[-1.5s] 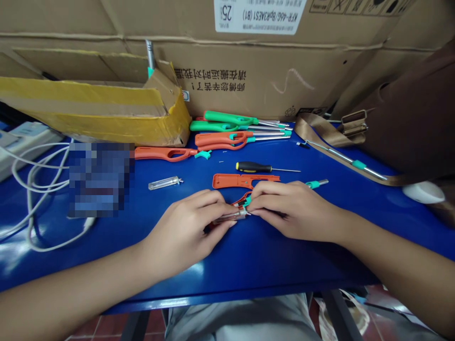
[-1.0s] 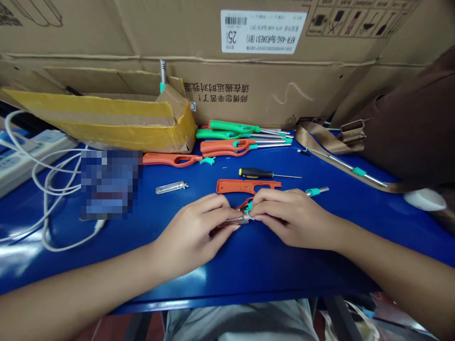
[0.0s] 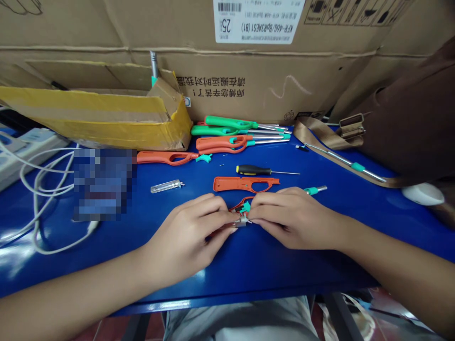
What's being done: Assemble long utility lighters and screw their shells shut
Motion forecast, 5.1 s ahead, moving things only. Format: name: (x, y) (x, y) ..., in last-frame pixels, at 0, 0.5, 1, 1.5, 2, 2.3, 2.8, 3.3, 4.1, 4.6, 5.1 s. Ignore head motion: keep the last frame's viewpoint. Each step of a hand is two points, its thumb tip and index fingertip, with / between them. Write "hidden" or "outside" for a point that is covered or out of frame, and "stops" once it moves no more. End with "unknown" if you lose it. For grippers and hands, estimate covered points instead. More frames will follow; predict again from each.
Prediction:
clear lighter fuel tank: (232, 224) (229, 219) (226, 218) (225, 224) (225, 221) (224, 219) (223, 218) (221, 216) (224, 213) (220, 213) (224, 209)
left hand: (233, 227)/(246, 222) (232, 223)/(243, 218) (233, 220)/(241, 216) (229, 227)/(234, 221) (230, 225)/(232, 222) (227, 220)/(229, 219) (229, 219)/(235, 218) (231, 218)/(232, 218) (226, 215)/(232, 213) (227, 215)/(232, 214) (232, 210)/(238, 205)
right hand: (257, 220)/(251, 223) (256, 215)/(250, 217) (260, 206)/(254, 208) (268, 208)/(267, 213) (267, 209)/(268, 211) (267, 210)/(267, 214) (266, 209)/(268, 212) (265, 207)/(266, 213) (263, 207)/(264, 212) (264, 207)/(265, 213) (266, 204)/(270, 211)

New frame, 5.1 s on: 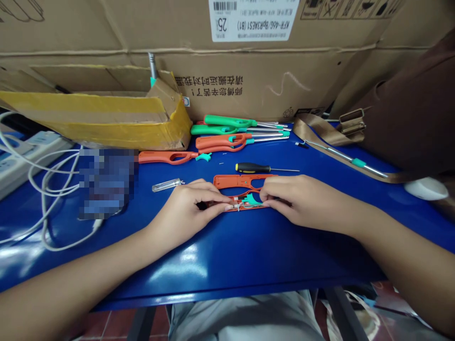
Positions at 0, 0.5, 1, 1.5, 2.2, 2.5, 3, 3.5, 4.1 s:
orange lighter shell cover: (243, 181) (243, 181) (243, 181) (243, 181) (243, 181) (246, 180) (247, 166) (243, 193) (238, 186)
left hand: (231, 207)/(237, 202) (230, 209)/(239, 203) (230, 208)/(233, 205) (227, 207)/(230, 200) (227, 212)/(246, 203) (224, 206)/(236, 201) (221, 204)/(225, 204) (226, 203)/(232, 185) (224, 195)/(225, 185)
right hand: (264, 200)/(269, 208) (265, 201)/(267, 208) (264, 200)/(267, 207) (265, 196)/(261, 201) (265, 191)/(259, 194) (269, 188)/(267, 187) (273, 170)/(273, 171) (263, 185)/(256, 186) (283, 194)/(278, 194)

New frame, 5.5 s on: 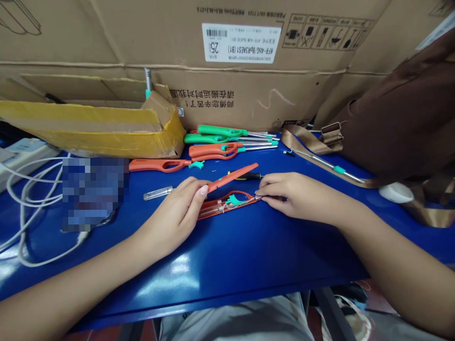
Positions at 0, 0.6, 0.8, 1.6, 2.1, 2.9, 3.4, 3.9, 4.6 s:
orange utility lighter body with metal nozzle: (234, 202) (232, 203) (232, 202) (238, 207) stops
orange lighter shell cover: (227, 179) (227, 180) (227, 179) (225, 195) (229, 200) (232, 207) stops
clear lighter fuel tank: (210, 209) (208, 211) (208, 210) (214, 212) (218, 214) hidden hidden hidden hidden
left hand: (208, 188)/(215, 194) (209, 188)/(217, 192) (209, 188)/(217, 191) (216, 202)/(218, 192) (218, 206)/(222, 192) (220, 221)/(221, 206) (220, 219)/(222, 204) (224, 219)/(224, 204) (219, 220)/(219, 206)
right hand: (264, 198)/(260, 204) (258, 198)/(258, 205) (259, 199)/(259, 205) (260, 205)/(254, 189) (259, 208)/(260, 205) (262, 212)/(267, 214) (261, 209)/(264, 209) stops

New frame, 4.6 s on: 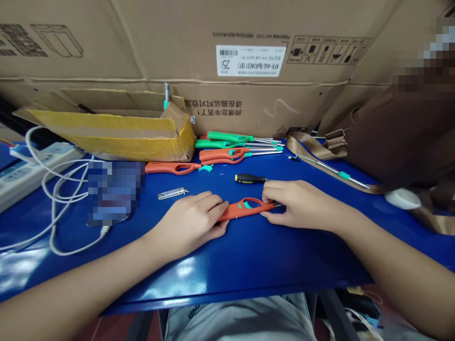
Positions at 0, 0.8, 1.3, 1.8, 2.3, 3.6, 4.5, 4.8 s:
orange utility lighter body with metal nozzle: (245, 210) (243, 205) (247, 216) (248, 225) (249, 208) (249, 211) (261, 211) (261, 211)
orange lighter shell cover: (240, 208) (238, 204) (240, 215) (242, 223) (242, 207) (243, 212) (255, 212) (256, 213)
black and yellow screwdriver: (259, 179) (259, 179) (259, 179) (259, 179) (259, 179) (254, 198) (280, 175) (287, 178)
left hand: (227, 219)/(227, 207) (229, 198)/(226, 217) (236, 227)/(245, 220) (238, 235)/(241, 232) (228, 217)/(236, 207) (223, 223)/(232, 209) (235, 225)/(241, 210) (235, 217)/(233, 200)
right hand: (268, 212)/(272, 210) (258, 213)/(253, 197) (258, 216)/(251, 215) (254, 232)/(252, 231) (263, 217)/(268, 210) (252, 206)/(236, 191) (281, 170)/(273, 172) (297, 164)/(283, 171)

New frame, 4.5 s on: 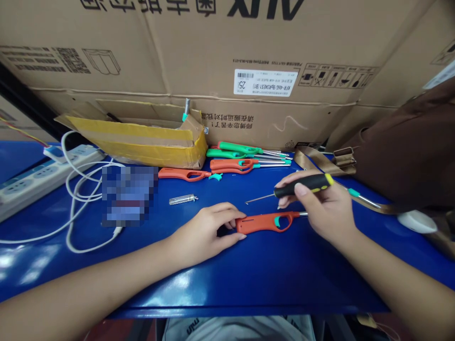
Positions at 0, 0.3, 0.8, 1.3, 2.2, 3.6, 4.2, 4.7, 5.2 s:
black and yellow screwdriver: (291, 189) (299, 192) (298, 199) (298, 199) (293, 202) (291, 209) (287, 210) (286, 212) (270, 206)
left hand: (243, 236)/(250, 220) (245, 227)/(243, 210) (243, 223)/(248, 224) (241, 222)/(245, 224) (245, 232)/(247, 218) (243, 240)/(249, 223) stops
right hand: (294, 184)/(285, 185) (310, 180)/(296, 185) (306, 192)/(293, 192) (306, 193)/(292, 192) (297, 198)/(288, 196) (290, 210)/(283, 205) (287, 214)/(281, 205) (284, 216)/(280, 200) (266, 215)/(258, 183)

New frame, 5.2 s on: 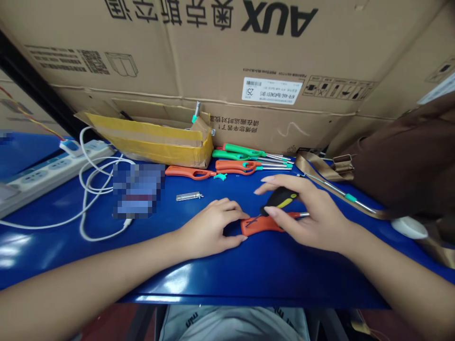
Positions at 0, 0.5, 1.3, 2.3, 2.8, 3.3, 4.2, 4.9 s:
orange lighter shell cover: (265, 224) (264, 225) (265, 224) (266, 224) (263, 226) (264, 225) (257, 227) (256, 228)
black and yellow screwdriver: (274, 204) (259, 197) (260, 198) (264, 201) (270, 205) (263, 202) (268, 207) (267, 208)
right hand: (270, 212)/(265, 182) (258, 205)/(243, 182) (265, 201)/(241, 182) (267, 198)/(251, 188) (259, 208)/(255, 201) (265, 203)/(246, 181) (255, 214)/(260, 205) (254, 222)/(257, 208)

